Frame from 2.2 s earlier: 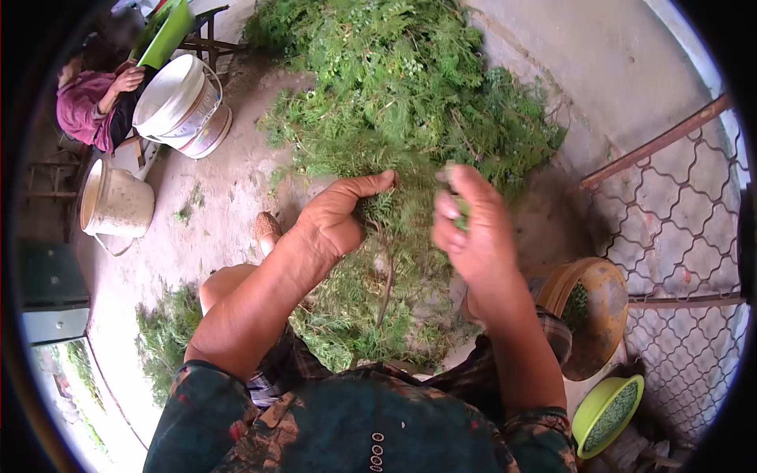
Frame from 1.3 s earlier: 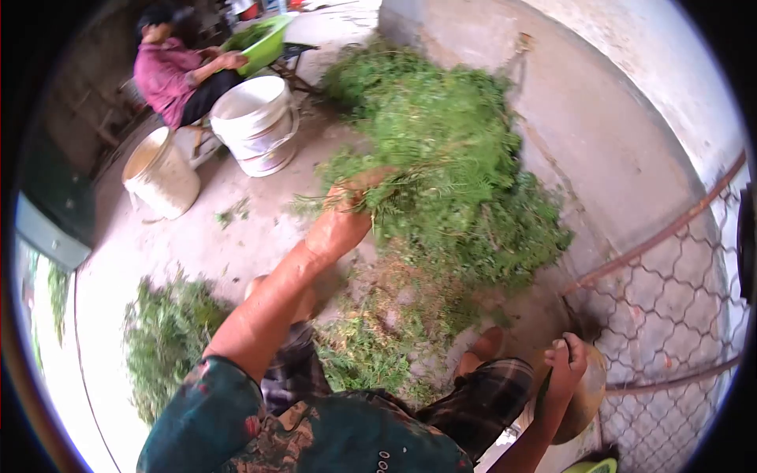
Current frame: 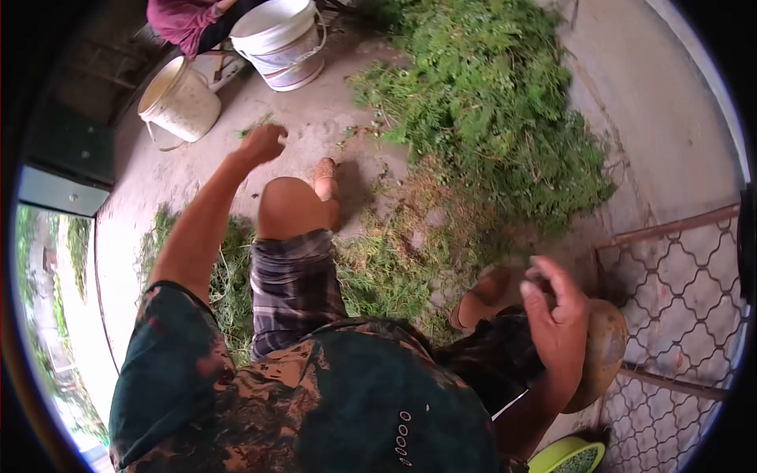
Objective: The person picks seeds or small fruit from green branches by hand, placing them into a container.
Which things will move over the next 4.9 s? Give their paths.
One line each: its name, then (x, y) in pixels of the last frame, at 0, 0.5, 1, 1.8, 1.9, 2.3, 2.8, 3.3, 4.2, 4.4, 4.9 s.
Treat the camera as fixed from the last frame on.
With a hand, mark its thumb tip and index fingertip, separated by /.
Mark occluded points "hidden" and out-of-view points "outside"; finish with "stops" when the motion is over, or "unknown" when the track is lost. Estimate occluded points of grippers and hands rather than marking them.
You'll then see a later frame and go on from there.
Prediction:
cypress sprig with green cones: hidden hidden (447, 170) (503, 170) (509, 175) (527, 169) (498, 173) (505, 178) (478, 193) (482, 189) (487, 189)
handful of green cones: hidden hidden hidden hidden hidden hidden hidden (551, 197) (557, 183) (559, 181) (545, 178)
left hand: (277, 146)/(283, 137) (429, 176)/(441, 174) (443, 171)/(445, 170) (501, 164)/(498, 172) (508, 166)/(505, 173) (526, 163)/(518, 177) (507, 162)/(498, 177) (513, 170)/(505, 186) (501, 184)/(488, 195) (499, 171)/(491, 188) (498, 170)/(491, 182)
right hand: (528, 288)/(536, 261) (543, 243)/(538, 232) (508, 226)/(502, 224) (519, 183)/(523, 173) (531, 174)/(540, 160) (554, 160)/(552, 149) (531, 160)/(537, 147) (562, 149)/(541, 158) (556, 156)/(545, 164) (572, 155)/(561, 164) (505, 158)/(510, 162)

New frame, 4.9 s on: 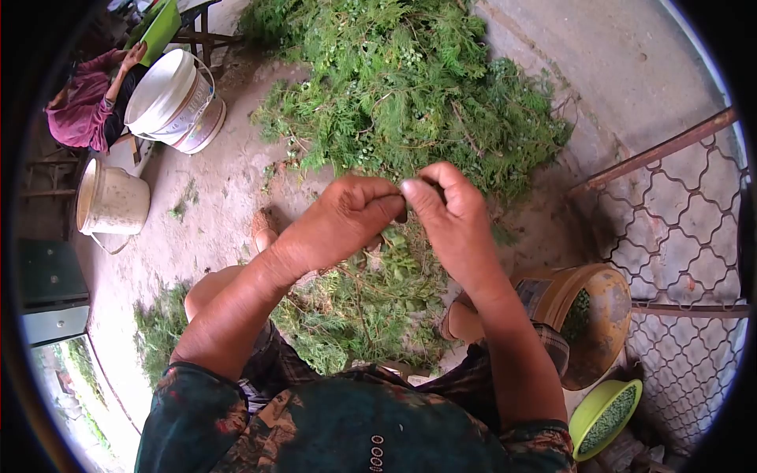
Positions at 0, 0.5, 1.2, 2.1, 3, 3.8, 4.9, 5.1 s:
cypress sprig with green cones: (396, 236) (398, 226) (407, 212) (406, 209) (397, 190) (378, 193) (343, 205) (352, 202)
handful of green cones: (468, 200) (446, 204) (439, 196) hidden (473, 184) (450, 200) (440, 212) (430, 219)
left hand: (403, 207)/(401, 221) (396, 179)/(402, 193) (408, 179)/(407, 183) (411, 178)/(417, 184) (383, 181)/(394, 152) (351, 154)/(373, 137) (371, 195)/(417, 159) (382, 193)/(412, 150)
right hand: (406, 187)/(419, 184) (458, 157)/(435, 182) (457, 158)/(434, 175) (444, 158)/(434, 167) (435, 165)/(437, 161) (460, 145)/(441, 173) (443, 179)/(423, 180) (434, 173)/(416, 182)

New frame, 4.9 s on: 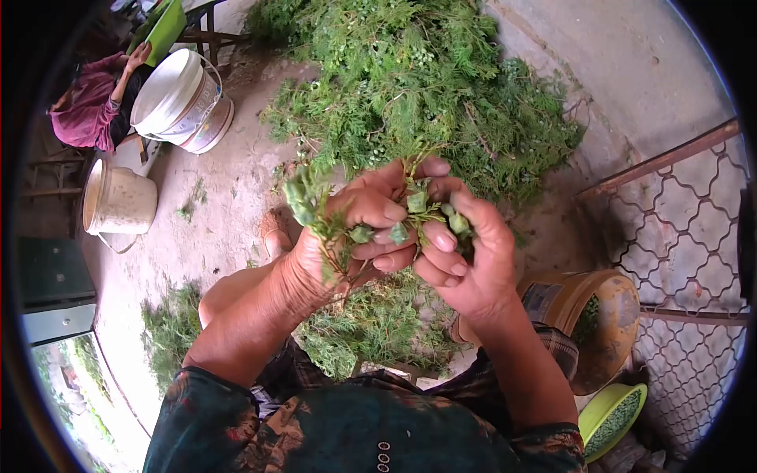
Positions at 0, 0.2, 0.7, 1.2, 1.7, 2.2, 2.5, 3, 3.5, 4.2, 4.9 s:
cypress sprig with green cones: (361, 219) (370, 215) (356, 208) (394, 210) (402, 208) (408, 218) (402, 197) (397, 212) (382, 199) (415, 179) (389, 214)
handful of green cones: (460, 227) (450, 234) (494, 208) (460, 241) (592, 310) hidden hidden hidden hidden hidden hidden
handful of green cones: hidden hidden hidden hidden hidden hidden hidden (415, 204) (437, 190) (436, 203) (499, 203)
left hand: (391, 210)/(436, 170) (402, 208)/(430, 159) (383, 164)/(425, 159) (374, 172)/(411, 157) (378, 163)/(392, 171) (392, 171)/(414, 176) (396, 174)/(408, 172) (398, 181)/(415, 184) (388, 148)/(400, 160) (425, 198)/(422, 194) (407, 177)/(396, 196)
right hand: (464, 193)/(444, 193) (455, 186)/(436, 195) (500, 177)/(488, 179) (457, 198)/(443, 207) (606, 321)/(610, 317) (430, 224)/(437, 204) (430, 204)/(430, 195) (404, 201)/(406, 189) (453, 180)/(439, 181) (428, 213)/(428, 181) (516, 184)/(494, 187)

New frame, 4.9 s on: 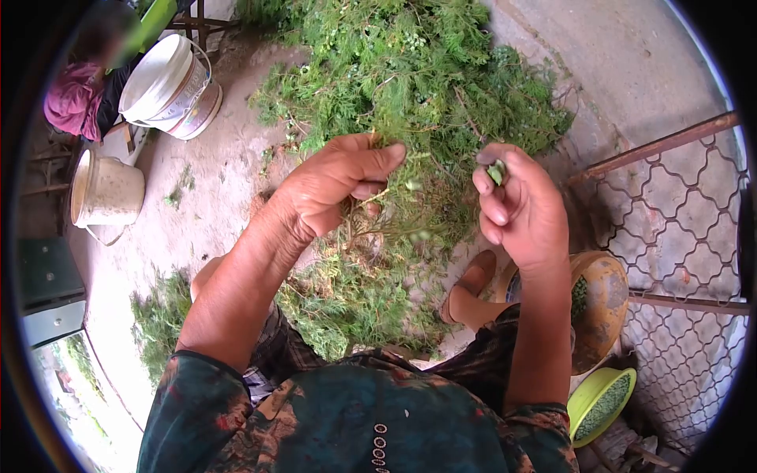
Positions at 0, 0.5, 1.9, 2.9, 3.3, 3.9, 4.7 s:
cypress sprig with green cones: (388, 183) (396, 177) (380, 128) (411, 141) (424, 154) hidden hidden
handful of green cones: (496, 173) hidden (503, 196) (508, 180) (468, 182) (584, 193) hidden
left hand: (406, 148)/(395, 166) (410, 137)/(411, 141) (356, 108)/(360, 122) (416, 171)/(404, 171) (430, 198)/(418, 202) (375, 258)/(375, 235) (371, 166)/(369, 158)
right hand: (511, 155)/(491, 157) (428, 179)/(423, 180) (514, 153)/(497, 181) (528, 143)/(503, 150) (432, 183)/(438, 181) (607, 167)/(586, 170) (578, 181)/(562, 182)

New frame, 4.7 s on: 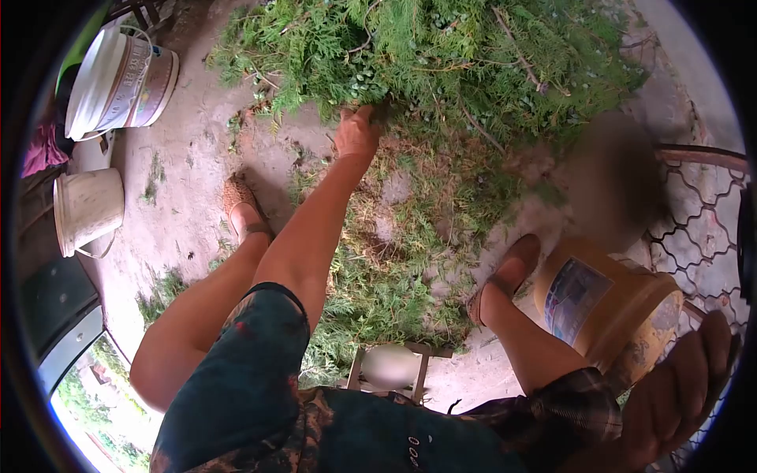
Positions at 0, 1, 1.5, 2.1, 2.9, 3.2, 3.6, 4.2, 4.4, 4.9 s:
handful of green cones: hidden hidden hidden (271, 152) hidden hidden (269, 73) (544, 257) hidden hidden
left hand: (373, 123)/(370, 111) (331, 163)/(324, 161) (297, 154)/(291, 154) (261, 140)/(263, 141) (233, 120)/(231, 119) (234, 124)/(230, 121) (258, 73)/(263, 71) (560, 286)/(568, 250) (537, 321)/(555, 287) (257, 113)/(274, 94)
right hand: (730, 330)/(720, 348) (492, 318)/(485, 326) (497, 312)/(487, 319) (496, 318)/(486, 324) (492, 272)/(477, 276) (491, 265)/(475, 270) (624, 321)/(551, 291) (592, 279)/(601, 267) (597, 298)/(604, 286) (477, 303)/(481, 265)

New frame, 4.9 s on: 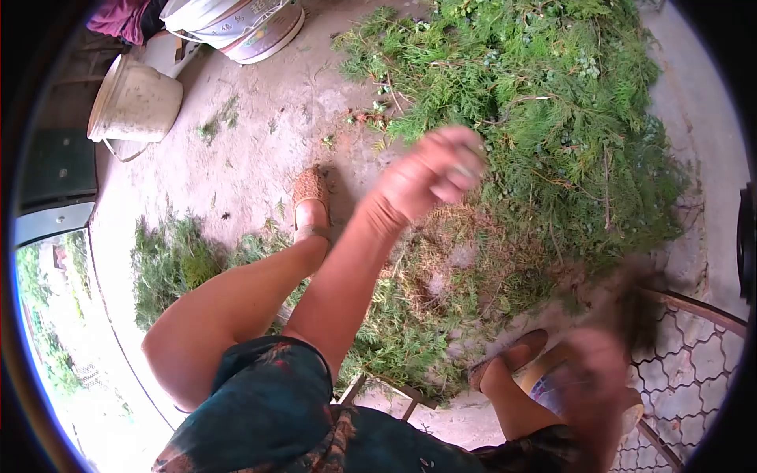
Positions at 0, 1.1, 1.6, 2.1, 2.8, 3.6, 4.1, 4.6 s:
handful of green cones: hidden hidden (351, 127) hidden hidden (405, 130) (615, 373) (603, 434)
left hand: (467, 170)/(480, 159) (355, 121)/(351, 116) (347, 112)/(352, 113) (380, 122)/(376, 118) (373, 105)/(369, 98) (404, 118)/(420, 121) (610, 385)/(607, 387) (638, 410)/(619, 419)
right hand: (581, 376)/(581, 356) (505, 394)/(494, 399) (523, 400)/(511, 405) (500, 355)/(490, 356) (486, 331)/(478, 324) (531, 353)/(527, 330) (619, 389)/(627, 371) (632, 424)/(634, 422)

